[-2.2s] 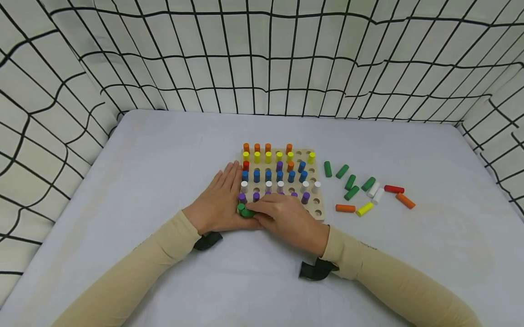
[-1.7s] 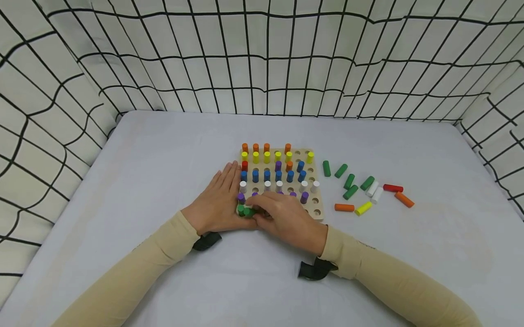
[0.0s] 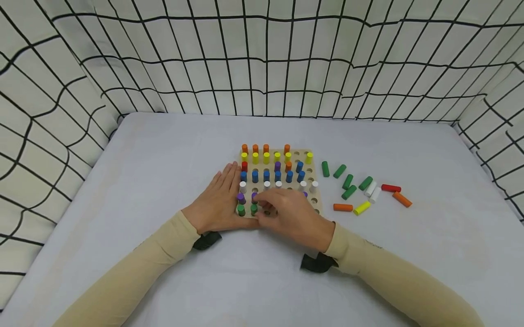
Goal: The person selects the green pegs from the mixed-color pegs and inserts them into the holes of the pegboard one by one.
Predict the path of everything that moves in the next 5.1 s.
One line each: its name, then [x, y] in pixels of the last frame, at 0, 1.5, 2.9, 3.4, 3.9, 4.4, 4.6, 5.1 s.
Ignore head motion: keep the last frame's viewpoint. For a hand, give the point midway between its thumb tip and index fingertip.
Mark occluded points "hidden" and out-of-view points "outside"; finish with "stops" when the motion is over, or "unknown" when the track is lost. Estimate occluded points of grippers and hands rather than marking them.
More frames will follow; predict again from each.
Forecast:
right hand: [247, 209] [336, 153] [349, 172] [348, 178] stops

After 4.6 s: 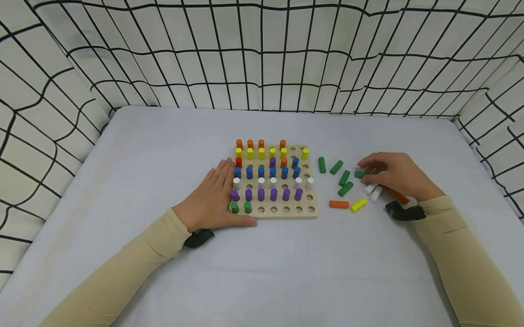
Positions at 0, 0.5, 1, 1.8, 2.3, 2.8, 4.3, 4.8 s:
green peg: [361, 174] [360, 173] [358, 168] [362, 159] [360, 157] [358, 154] [310, 175] [286, 189]
right hand: [349, 174] [347, 175] [347, 168] [349, 160] [348, 155] [348, 150] [300, 172] [278, 186]

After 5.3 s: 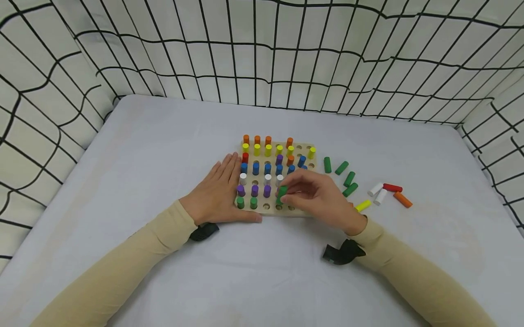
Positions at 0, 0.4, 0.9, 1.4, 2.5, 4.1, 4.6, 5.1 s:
green peg: [281, 196] [274, 201] [270, 201] [267, 202] stops
right hand: [272, 194] [266, 199] [261, 200] [258, 201] [256, 205] [295, 184] [321, 183] [333, 183]

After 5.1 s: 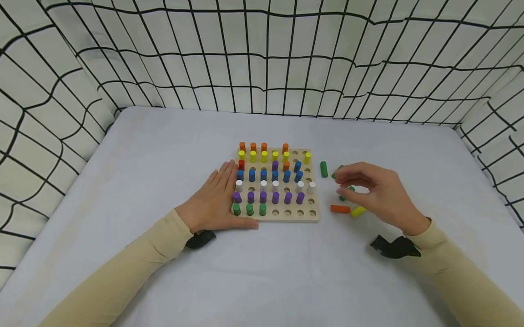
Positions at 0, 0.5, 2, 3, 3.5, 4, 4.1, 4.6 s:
right hand: [327, 186] [334, 188] [334, 190] [336, 194] [336, 197] [337, 197] stops

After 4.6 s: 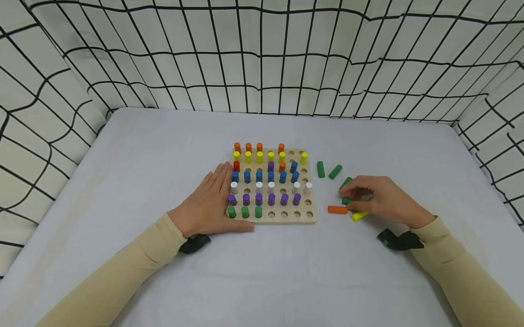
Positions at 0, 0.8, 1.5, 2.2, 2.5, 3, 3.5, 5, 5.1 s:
green peg: [347, 200] [346, 200] [346, 196] [342, 195] [340, 195] [335, 194] [320, 194] [277, 201] [276, 203]
right hand: [333, 202] [331, 203] [332, 201] [331, 198] [329, 199] [323, 198] [309, 196] [267, 205] [265, 207]

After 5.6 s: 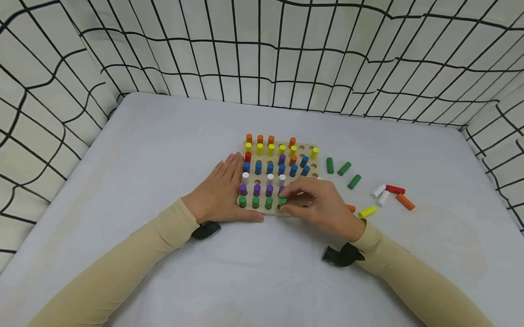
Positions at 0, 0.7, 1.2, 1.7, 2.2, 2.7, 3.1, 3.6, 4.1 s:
right hand: [272, 205] [270, 207] [271, 205] [271, 207] [273, 205] [283, 193] [312, 172] [339, 165] [344, 168]

